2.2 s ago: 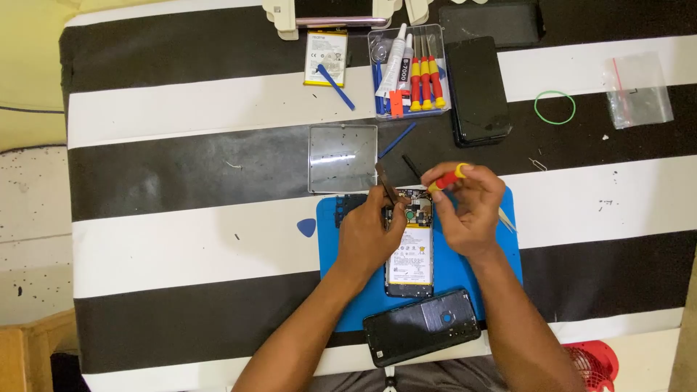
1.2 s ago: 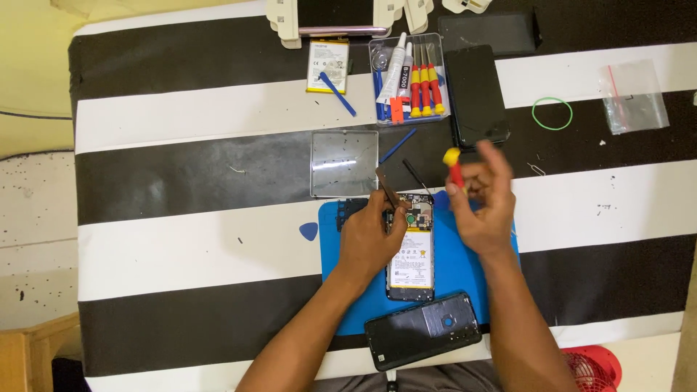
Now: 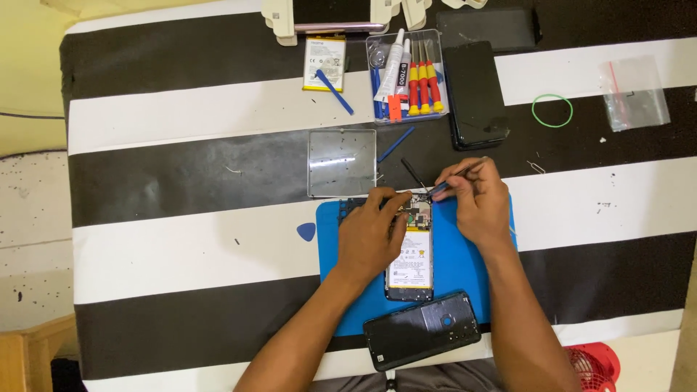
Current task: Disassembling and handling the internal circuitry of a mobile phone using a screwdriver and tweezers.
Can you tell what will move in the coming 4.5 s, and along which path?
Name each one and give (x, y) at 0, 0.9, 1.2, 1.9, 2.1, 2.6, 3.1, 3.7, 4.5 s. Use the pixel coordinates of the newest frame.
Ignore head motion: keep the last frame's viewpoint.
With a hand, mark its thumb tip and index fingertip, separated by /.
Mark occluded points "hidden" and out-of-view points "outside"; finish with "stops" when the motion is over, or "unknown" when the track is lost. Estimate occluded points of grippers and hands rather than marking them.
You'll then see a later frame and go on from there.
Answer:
metal tweezers: (454, 177) (448, 183) (449, 181) (455, 189) (453, 197) (512, 178) (512, 170) (519, 262) (483, 249)
left hand: (403, 214)/(409, 195) (402, 214)/(408, 198) (402, 214)/(409, 198) (402, 209)/(409, 211) (408, 210)/(414, 218) (336, 173)/(338, 165) (303, 179)/(315, 178) (234, 243)/(250, 231) (313, 276)/(326, 267)
right hand: (454, 174)/(456, 175) (444, 178)/(448, 179) (446, 175)/(449, 175) (452, 185)/(455, 183) (451, 193)/(456, 191) (515, 173)/(518, 172) (508, 164)/(512, 162) (515, 250)/(514, 249) outside/(458, 387)

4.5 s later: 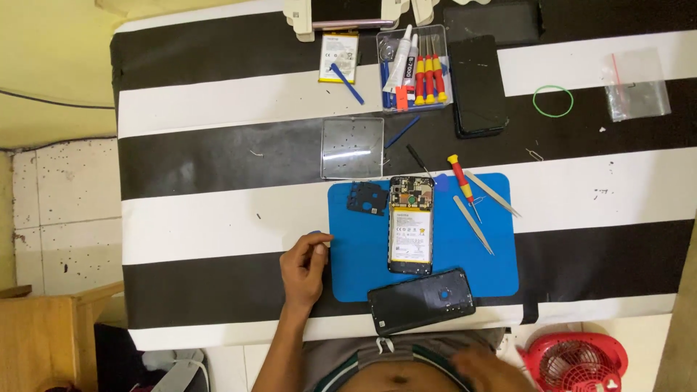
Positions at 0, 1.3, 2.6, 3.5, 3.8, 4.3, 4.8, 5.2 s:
black plastic motherboard cover: (368, 198) (368, 198) (355, 194) (342, 193) (347, 195) (406, 237) (408, 192) (409, 194)
left hand: (319, 245)/(332, 239) (324, 241)/(334, 234) (344, 206)/(341, 196) (331, 201)/(332, 203) (335, 204)/(336, 202) (393, 239)/(401, 224) (380, 200)/(386, 184) (389, 201)/(389, 184)
right hand: (458, 378)/(452, 359) (413, 379)/(414, 334) (440, 333)/(427, 319) (365, 173)/(372, 177) (388, 174)/(390, 169) (414, 252)/(418, 218) (413, 208)/(420, 177) (417, 209)/(419, 176)

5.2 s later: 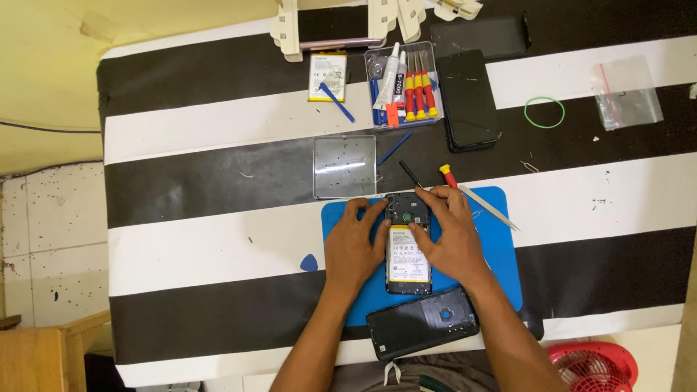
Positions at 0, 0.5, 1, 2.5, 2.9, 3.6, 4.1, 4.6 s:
left hand: (387, 220)/(386, 203) (384, 216)/(389, 203) (385, 217)/(389, 200) (399, 217)/(401, 200) stops

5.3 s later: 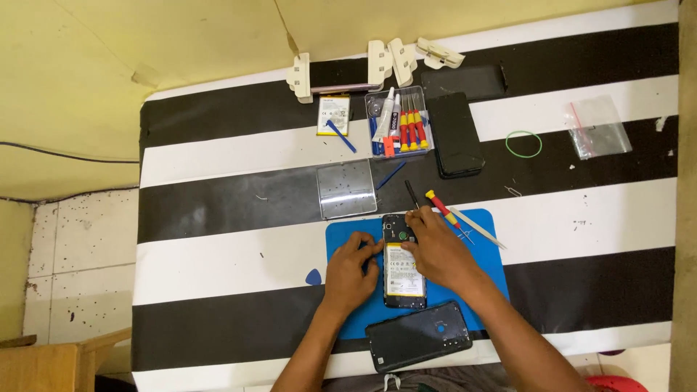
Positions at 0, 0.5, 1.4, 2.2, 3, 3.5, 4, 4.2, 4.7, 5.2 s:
red and yellow screwdriver: (445, 211) (445, 211) (445, 211) (445, 211) (445, 211) (431, 204) (433, 212) (428, 199) (383, 229) (365, 226)
left hand: (372, 259)/(385, 245) (366, 258)/(381, 243) (356, 256)/(371, 241) (382, 249)/(386, 227) (390, 241)/(391, 234) (389, 241)/(391, 237) (392, 246)/(400, 229) (393, 247)/(398, 229) (386, 248)/(383, 226) (372, 241)/(370, 229)
right hand: (404, 244)/(406, 219) (405, 245)/(408, 217) (401, 246)/(397, 222) (401, 246)/(395, 223) (462, 235)/(455, 227) (428, 210)/(428, 186) (433, 220)/(441, 186) (427, 211)/(443, 169) (381, 240)/(380, 206) (456, 277)/(470, 269)

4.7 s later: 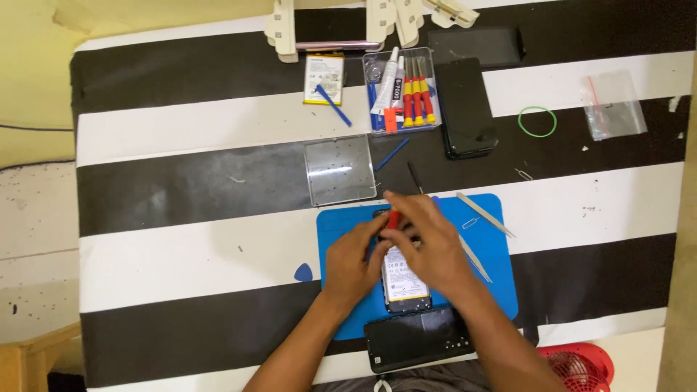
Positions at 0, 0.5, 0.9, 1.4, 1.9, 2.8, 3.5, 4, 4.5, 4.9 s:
red and yellow screwdriver: (392, 222) (370, 219) (360, 221) (435, 255) (469, 230) (466, 234) (462, 225) (456, 245) (418, 280) (418, 280)
metal tweezers: (474, 259) (464, 245) (464, 238) (437, 221) (437, 221) (437, 221) (437, 221) (437, 221) (438, 224) (454, 206)
left hand: (389, 240)/(387, 216) (376, 234)/(372, 219) (374, 233)/(365, 218) (421, 276)/(431, 260) (404, 238)/(412, 228) (403, 238)/(412, 228) (403, 237)/(412, 226) (403, 237)/(402, 223) stops
right hand: (385, 233)/(386, 194) (461, 268)/(475, 259) (465, 256)/(464, 246) (418, 261)/(421, 232) (467, 220)/(477, 221) (445, 220)/(460, 223) (441, 214)/(454, 218) (448, 250)/(468, 243) (437, 230)/(437, 218) (455, 200)/(462, 196)

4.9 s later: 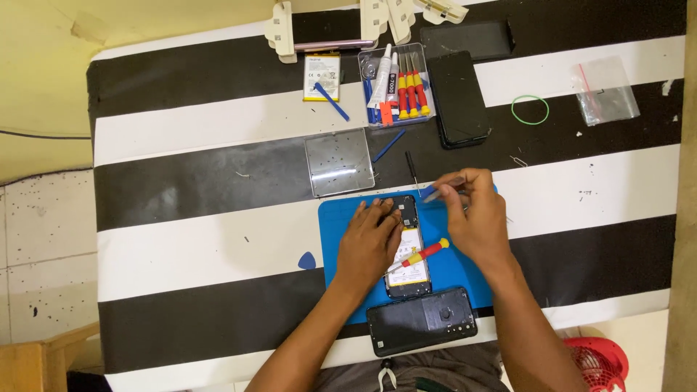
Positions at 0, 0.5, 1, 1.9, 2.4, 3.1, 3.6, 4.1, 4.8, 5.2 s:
metal tweezers: (446, 187) (414, 188) (388, 188) stops
left hand: (401, 223)/(401, 211) (399, 223)/(398, 214) (389, 219)/(381, 203) (379, 231)/(383, 203) (380, 230)/(384, 201) (374, 218)/(377, 202) (372, 219)/(374, 212) (384, 221)/(384, 201) stops
right hand: (449, 185)/(456, 181) (413, 209)/(409, 207) (410, 210)/(400, 204) (397, 219)/(397, 204) (396, 222)/(391, 204) (392, 225)/(390, 203) (393, 226)/(389, 202) (398, 223)/(395, 203) (404, 223)/(395, 206) (412, 224)/(407, 202)

